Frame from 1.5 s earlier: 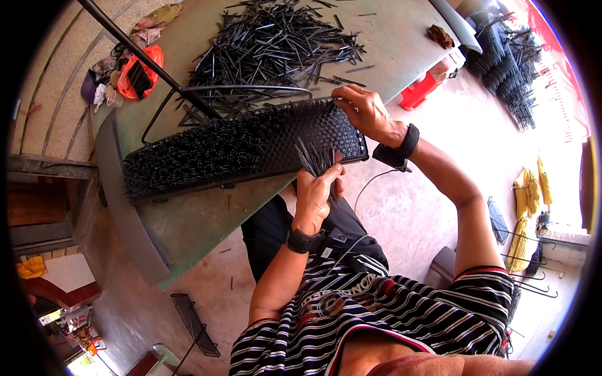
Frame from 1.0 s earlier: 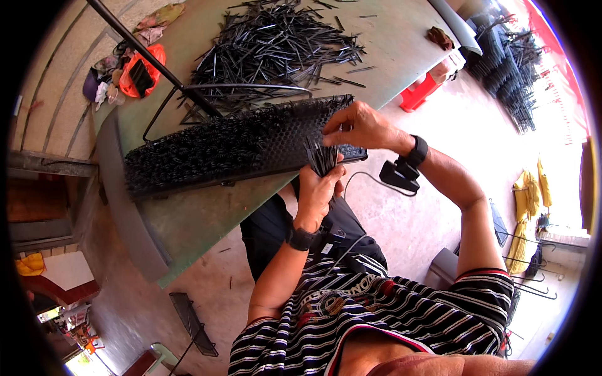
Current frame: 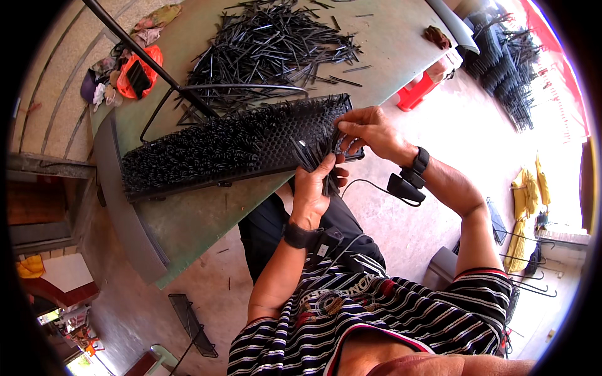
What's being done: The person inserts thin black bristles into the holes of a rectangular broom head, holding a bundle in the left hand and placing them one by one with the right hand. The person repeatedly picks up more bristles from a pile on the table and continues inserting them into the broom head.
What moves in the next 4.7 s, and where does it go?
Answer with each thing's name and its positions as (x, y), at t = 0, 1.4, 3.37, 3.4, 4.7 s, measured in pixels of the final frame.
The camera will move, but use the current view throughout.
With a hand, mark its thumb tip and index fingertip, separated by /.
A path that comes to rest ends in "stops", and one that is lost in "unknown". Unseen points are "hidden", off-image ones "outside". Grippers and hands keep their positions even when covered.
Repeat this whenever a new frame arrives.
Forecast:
single black bristle: hidden (332, 156) (347, 94) (346, 95) (339, 97)
right hand: (342, 123)/(336, 124) (333, 145)/(342, 151) (355, 92)/(358, 84) (353, 92)/(356, 84) (344, 98)/(345, 95)

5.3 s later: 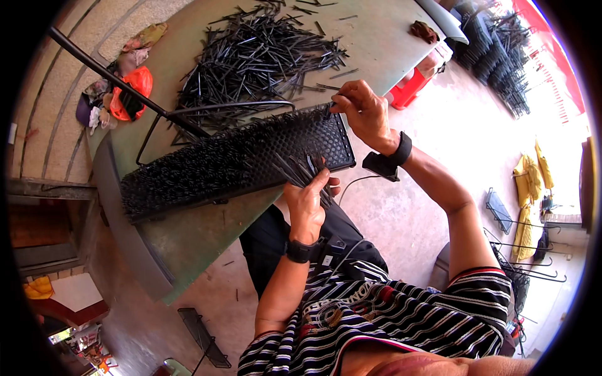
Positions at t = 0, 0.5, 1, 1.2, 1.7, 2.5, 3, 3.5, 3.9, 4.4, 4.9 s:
single black bristle: hidden hidden (338, 152) (338, 108) (331, 108) (336, 113) hidden hidden hidden hidden hidden
single black bristle: hidden hidden hidden hidden hidden hidden hidden (326, 165) (338, 153) (339, 106) hidden
left hand: (328, 169)/(322, 161) (328, 169)/(322, 162) (328, 169)/(324, 161) (327, 174)/(321, 162) (317, 172)/(310, 163) (321, 174)/(320, 166) (324, 171)/(317, 164) (330, 168)/(326, 161) (323, 167)/(319, 161) (323, 172)/(324, 168) (323, 187)/(323, 176)
right hand: (339, 97)/(343, 92) (325, 124)/(330, 122) (340, 127)/(339, 132) (351, 99)/(352, 92) (341, 115)/(336, 108) (347, 105)/(350, 95) (327, 124)/(330, 120) (327, 150)/(330, 157) (342, 127)/(339, 118) (342, 101)/(344, 92) (315, 166)/(314, 157)

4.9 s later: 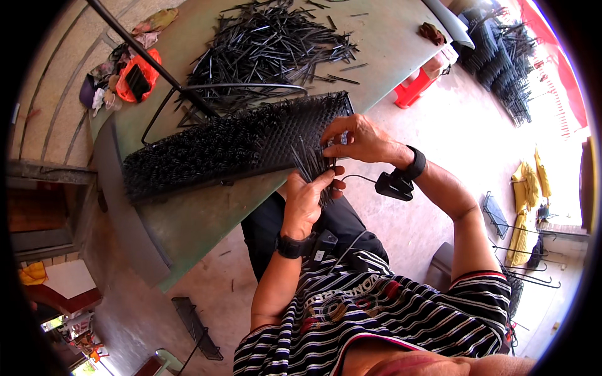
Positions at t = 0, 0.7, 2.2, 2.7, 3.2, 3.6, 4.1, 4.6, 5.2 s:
bundle of thin black bristles: (314, 167) (299, 182) (282, 178) (284, 177) (281, 179) (283, 179) (295, 179) (295, 182) (292, 174)
single black bristle: hidden hidden (298, 167) (303, 135) (290, 106) hidden hidden hidden hidden
left hand: (333, 171)/(333, 161) (313, 191)/(315, 182) (298, 182)/(300, 173) (298, 179)/(300, 172) (293, 180)/(298, 175) (295, 179)/(301, 174) (310, 185)/(316, 182) (310, 186)/(316, 180) (306, 182)/(311, 175)
right hand: (327, 150)/(326, 141) (312, 147)/(314, 146) (290, 147)/(281, 139) (311, 118)/(309, 110) (296, 110)/(295, 105) (297, 137)/(294, 133) (295, 152)/(292, 144) (297, 164)/(299, 163) (296, 139)/(299, 145)

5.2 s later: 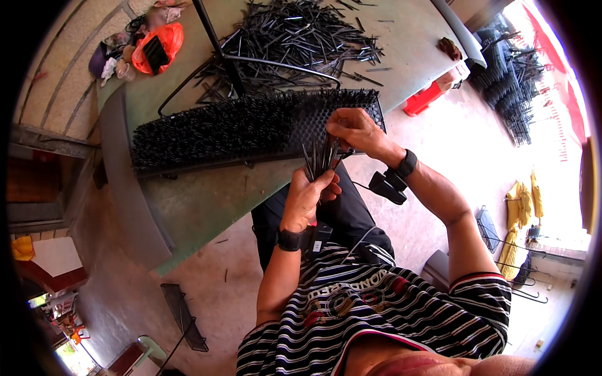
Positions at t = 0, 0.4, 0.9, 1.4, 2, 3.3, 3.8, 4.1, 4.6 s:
bundle of thin black bristles: (319, 162) (319, 165) (313, 165) (309, 164) (322, 164) (321, 160) (317, 158) (333, 198) (335, 194)
single black bristle: (329, 146) (334, 125) (337, 94) (326, 101) hidden hidden hidden hidden hidden
left hand: (333, 171)/(336, 166) (334, 172)/(336, 166) (327, 168)/(330, 164) (323, 167)/(326, 163) (338, 169)/(339, 163) (334, 165)/(338, 161) (331, 166)/(335, 169) (346, 188)/(341, 197) (330, 176)/(351, 183)
right hand: (328, 128)/(329, 134) (341, 106)/(337, 109) (345, 90)/(347, 82) (330, 104)/(331, 98) (323, 136)/(324, 134) (344, 90)/(346, 81) (336, 122)/(322, 111) (339, 191)/(324, 177) (340, 185)/(343, 178)

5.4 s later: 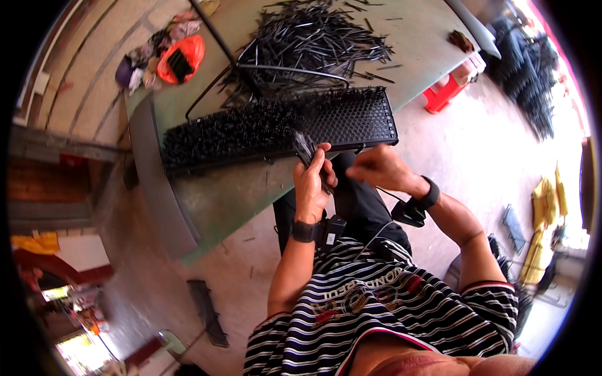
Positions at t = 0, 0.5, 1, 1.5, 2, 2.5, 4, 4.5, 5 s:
bundle of thin black bristles: (309, 155) (320, 154) (326, 162) (324, 161) (327, 157) (322, 161) stops
single black bristle: hidden hidden (337, 164) (343, 138) (346, 147) (338, 107) hidden hidden hidden
left hand: (320, 150)/(328, 149) (335, 158)/(337, 163) (333, 158)/(335, 153) (331, 159)/(332, 155) (338, 157)/(339, 153) (333, 161)/(333, 158) (331, 161)/(332, 156) stops
right hand: (348, 179)/(360, 179) (325, 158)/(334, 154) (336, 144)/(344, 153) (351, 125)/(347, 123) (356, 142)/(353, 142) (341, 100)/(345, 91) (327, 101)/(331, 90) (318, 107)/(322, 103) (337, 98)/(338, 91)

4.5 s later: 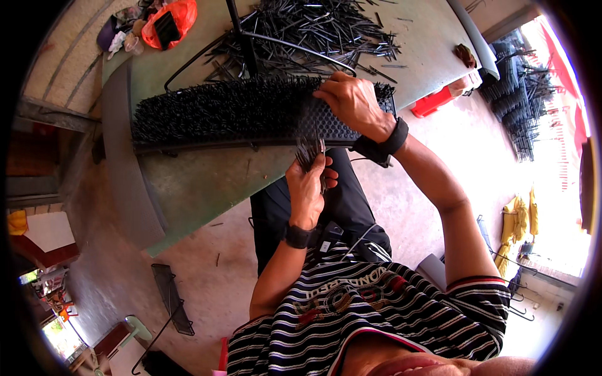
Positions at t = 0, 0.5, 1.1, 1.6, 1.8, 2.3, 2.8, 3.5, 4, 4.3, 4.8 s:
bundle of thin black bristles: (310, 155) (314, 158) (312, 157) (313, 158) (313, 161) (314, 156) (314, 157) (324, 156) (324, 152) (322, 150) (319, 149)
single black bristle: hidden hidden hidden (336, 117) (334, 135) (345, 91) hidden hidden hidden hidden hidden
left hand: (322, 154)/(323, 150) (326, 155)/(327, 147) (321, 158)/(322, 153) (326, 156)/(326, 149) (324, 153)/(324, 147) (324, 156)/(324, 150) (320, 156)/(323, 151) (335, 156)/(333, 152) (334, 152)/(334, 145) (331, 147)/(335, 143) (328, 149)/(332, 145)
right hand: (321, 95)/(326, 91) (346, 89)/(348, 81) (330, 95)/(332, 89) (344, 102)/(344, 99) (339, 109)/(339, 109) (349, 89)/(354, 81) (337, 93)/(336, 87) (338, 102)/(345, 98) (360, 101)/(359, 98) (353, 113)/(352, 111) (351, 107)/(349, 109)

